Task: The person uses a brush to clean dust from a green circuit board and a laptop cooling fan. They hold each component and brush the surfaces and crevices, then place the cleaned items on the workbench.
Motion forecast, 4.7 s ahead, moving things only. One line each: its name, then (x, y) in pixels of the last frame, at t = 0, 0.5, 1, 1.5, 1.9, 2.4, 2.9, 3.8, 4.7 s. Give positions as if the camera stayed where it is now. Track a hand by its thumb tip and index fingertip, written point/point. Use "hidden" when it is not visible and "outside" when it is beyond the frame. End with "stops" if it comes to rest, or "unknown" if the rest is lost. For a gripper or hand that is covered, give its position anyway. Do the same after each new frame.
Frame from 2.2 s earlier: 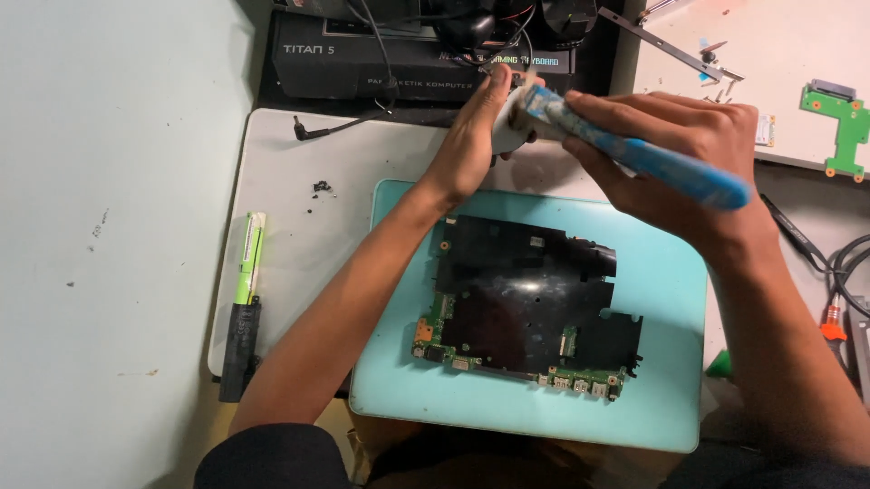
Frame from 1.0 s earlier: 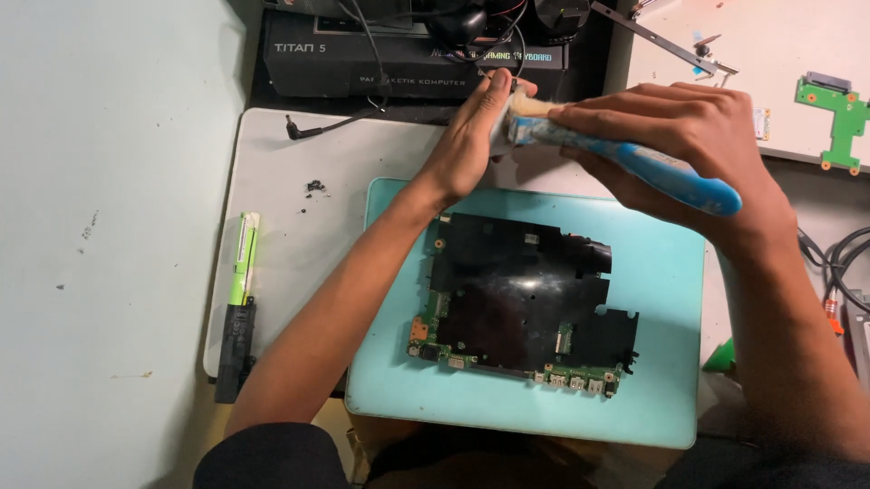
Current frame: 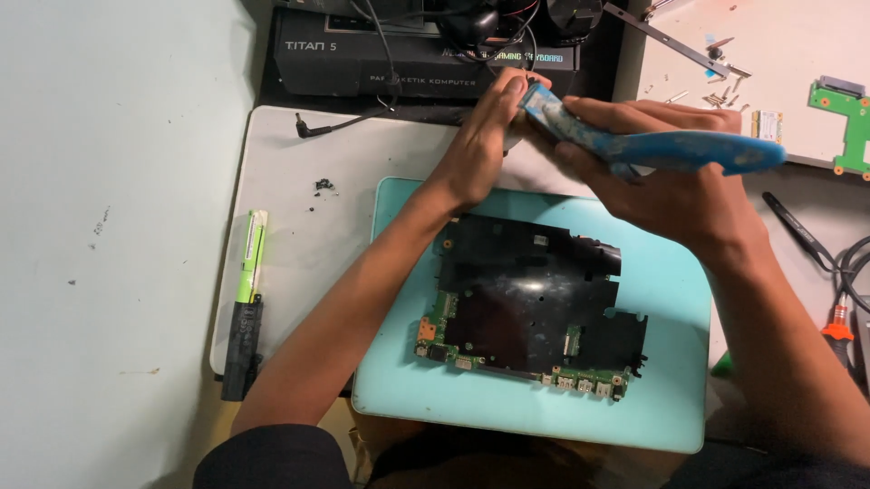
left hand: (513, 80)/(544, 98) (504, 75)/(544, 98) (500, 74)/(550, 90) (506, 72)/(520, 105) (506, 76)/(536, 91) (507, 76)/(538, 92) (509, 78)/(526, 109) (503, 77)/(534, 100) (495, 78)/(511, 69)
right hand: (558, 148)/(569, 107) (564, 137)/(566, 107) (566, 157)/(574, 115) (559, 134)/(576, 96) (559, 144)/(569, 108) (559, 139)/(564, 108) (560, 153)/(565, 116) (558, 143)/(558, 115) (567, 131)/(583, 90)

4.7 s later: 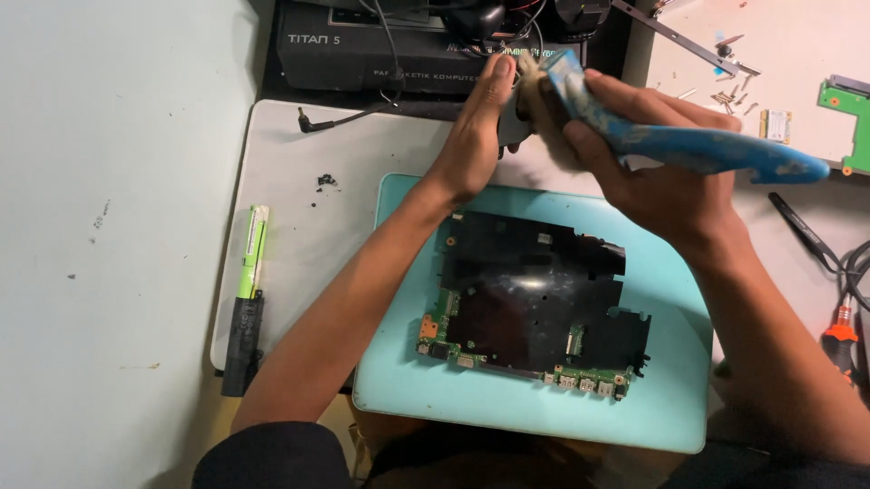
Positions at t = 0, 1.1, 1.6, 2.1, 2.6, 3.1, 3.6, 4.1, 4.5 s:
blue-handled paintbrush: (636, 139) (639, 148) (616, 160) (659, 128) (698, 111) (698, 105) (701, 92) (686, 103) (683, 103)
laptop cooling fan: (514, 114) (515, 132) (510, 126) (515, 100) (511, 89) (524, 98) (525, 91) stops
left hand: (498, 74)/(514, 65) (507, 76)/(537, 93) (499, 80)/(532, 101) (517, 71)/(546, 84) (534, 81)/(515, 61) (521, 77)/(526, 62) (525, 78)/(519, 55) stops
right hand: (571, 128)/(588, 87) (577, 152)/(581, 112) (560, 156)/(564, 118) (601, 129)/(608, 85) (650, 111)/(647, 76) (645, 99)/(644, 73) (643, 86)/(650, 54) (627, 98)/(633, 66) (624, 102)/(628, 70)

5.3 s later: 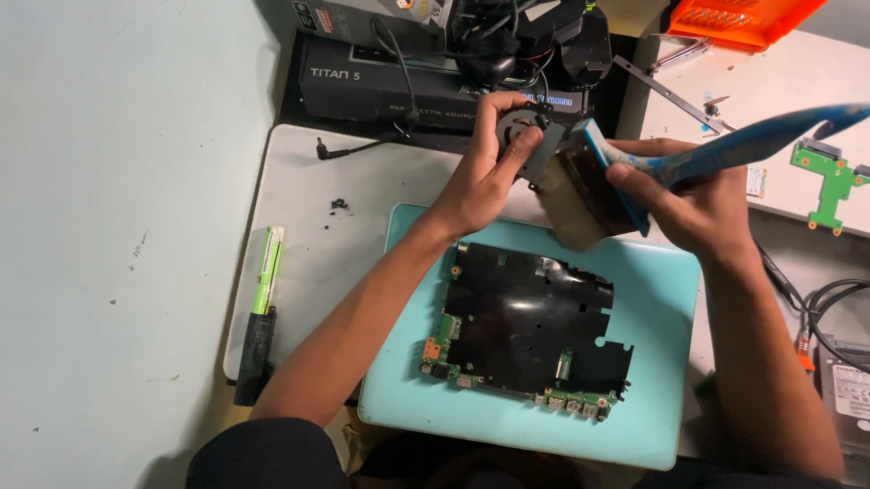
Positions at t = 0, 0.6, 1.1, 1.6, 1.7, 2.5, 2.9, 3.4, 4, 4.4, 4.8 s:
blue-handled paintbrush: (666, 171) (688, 157) (683, 157) (656, 172) (671, 165) (665, 168) (666, 161) (678, 160) (659, 166) (670, 160) (671, 160)
right hand: (617, 170)/(613, 141) (646, 147)/(651, 117) (638, 149)/(641, 121) (612, 171)/(610, 143) (622, 168)/(619, 143) (612, 168)/(609, 144) (615, 164)/(614, 138) (634, 149)/(634, 128) (612, 166)/(609, 143) (621, 157)/(620, 131) (623, 156)/(620, 131)

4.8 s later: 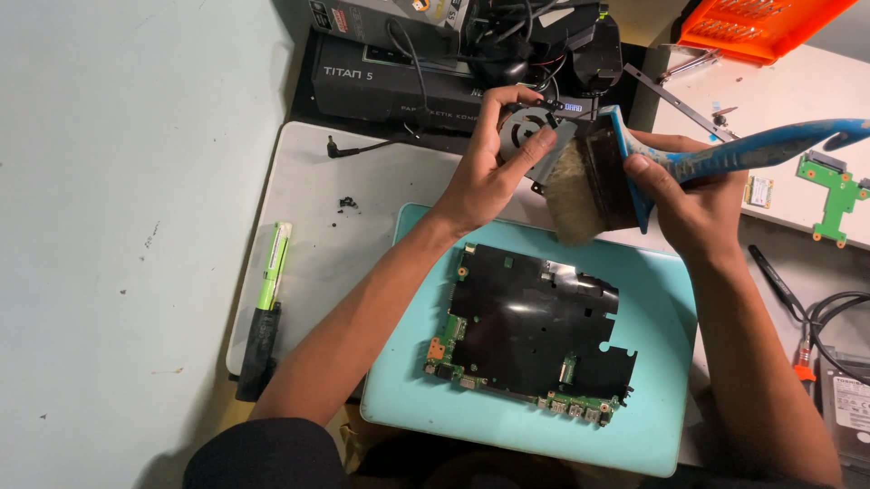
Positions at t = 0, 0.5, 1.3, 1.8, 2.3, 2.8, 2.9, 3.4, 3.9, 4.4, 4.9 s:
blue-handled paintbrush: (680, 167) (674, 166) (676, 167) (673, 171) (681, 163) (679, 162) (682, 161) (692, 157) (674, 166) (681, 177) (655, 194)
laptop cooling fan: (537, 143) (536, 136) (535, 139) (535, 139) (540, 134) (542, 130) (544, 130) (544, 134) (540, 136) (536, 112) (547, 120)
left hand: (547, 134)/(539, 102) (516, 123)/(532, 91) (503, 116)/(531, 91) (503, 118)/(522, 83) (508, 123)/(544, 98) (527, 116)/(552, 82) (529, 116)/(555, 84) (523, 118)/(535, 107) (524, 118)/(540, 105) (533, 122)/(530, 117) (545, 133)/(547, 129)
right hand: (633, 161)/(629, 137) (626, 160)/(626, 135) (628, 163)/(627, 135) (626, 167)/(628, 138) (641, 163)/(647, 125) (637, 161)/(642, 124) (640, 159)/(644, 124) (655, 149)/(659, 119) (636, 167)/(636, 136) (646, 163)/(664, 122) (612, 175)/(625, 140)

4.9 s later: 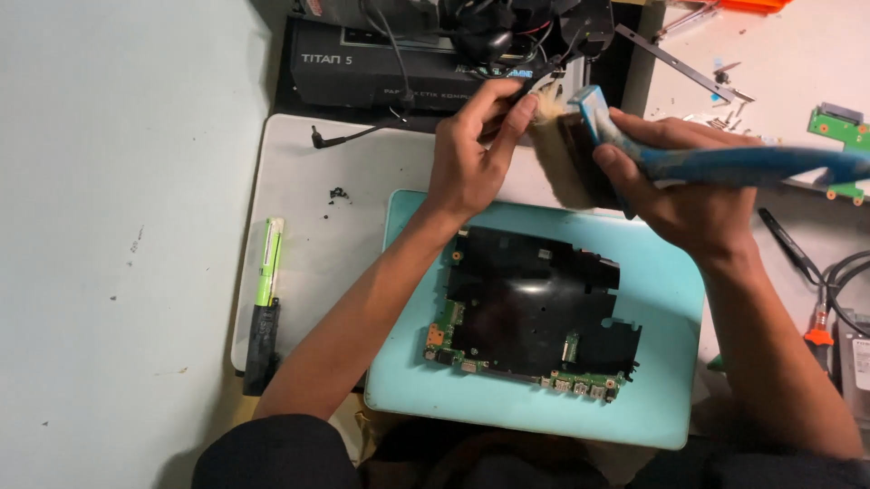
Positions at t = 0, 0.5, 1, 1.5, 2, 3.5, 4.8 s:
blue-handled paintbrush: (652, 163) (682, 137) (645, 155) (683, 146) (650, 159) (645, 175) (654, 182)
laptop cooling fan: (533, 92) (551, 114) (546, 100) (546, 112) (549, 100) (504, 145) (525, 159)
left hand: (531, 106)/(535, 101) (551, 121)/(536, 114) (537, 107)/(532, 103) (539, 109)/(534, 113) (549, 116)/(540, 122) (521, 99)/(575, 112) (527, 106)/(564, 147)
right hand: (606, 145)/(619, 107) (629, 125)/(647, 79) (598, 152)/(599, 114) (631, 122)/(636, 84) (606, 147)/(612, 107) (589, 171)/(589, 130) (592, 170)/(596, 134)

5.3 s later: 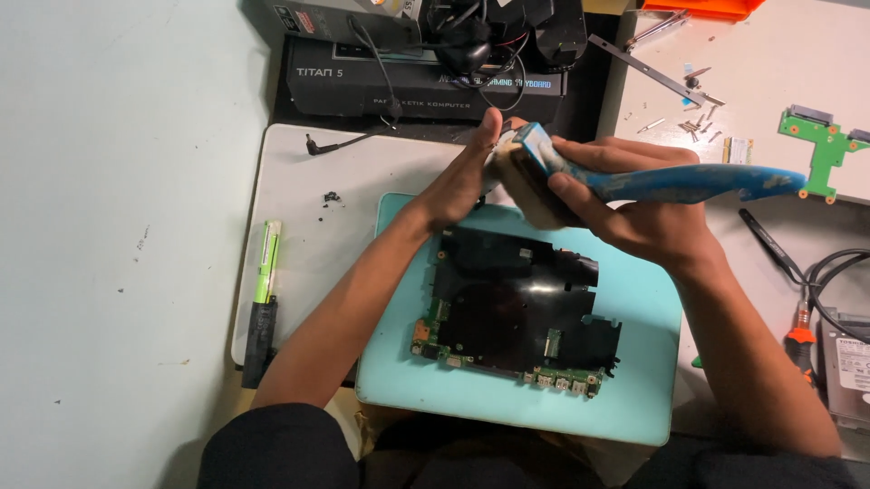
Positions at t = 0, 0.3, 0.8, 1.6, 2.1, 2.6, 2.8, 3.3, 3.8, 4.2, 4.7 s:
blue-handled paintbrush: (612, 186) (609, 187) (615, 180) (589, 204) (668, 183) (598, 208) (614, 189) (583, 200) (593, 203) (597, 195) (600, 198)
laptop cooling fan: (498, 163) (496, 163) (497, 160) (492, 154) (487, 146) (492, 151) (496, 155) (487, 141) (487, 135) (483, 146) (490, 146)
left hand: (491, 112)/(530, 156) (490, 114)/(535, 159) (488, 110)/(547, 153) (478, 107)/(543, 141) (451, 87)/(542, 123) (476, 102)/(556, 132) (483, 102)/(545, 142) (468, 92)/(541, 122) (480, 89)/(513, 143) (470, 99)/(487, 105) (464, 94)/(518, 150)
right hand: (561, 177)/(559, 138) (556, 181)/(556, 139) (559, 178)/(563, 137) (539, 190)/(542, 154) (604, 155)/(623, 120) (546, 190)/(549, 154) (556, 171)/(563, 137) (534, 183)/(534, 150) (543, 192)/(545, 160) (547, 177)/(554, 142) (552, 187)/(552, 155)

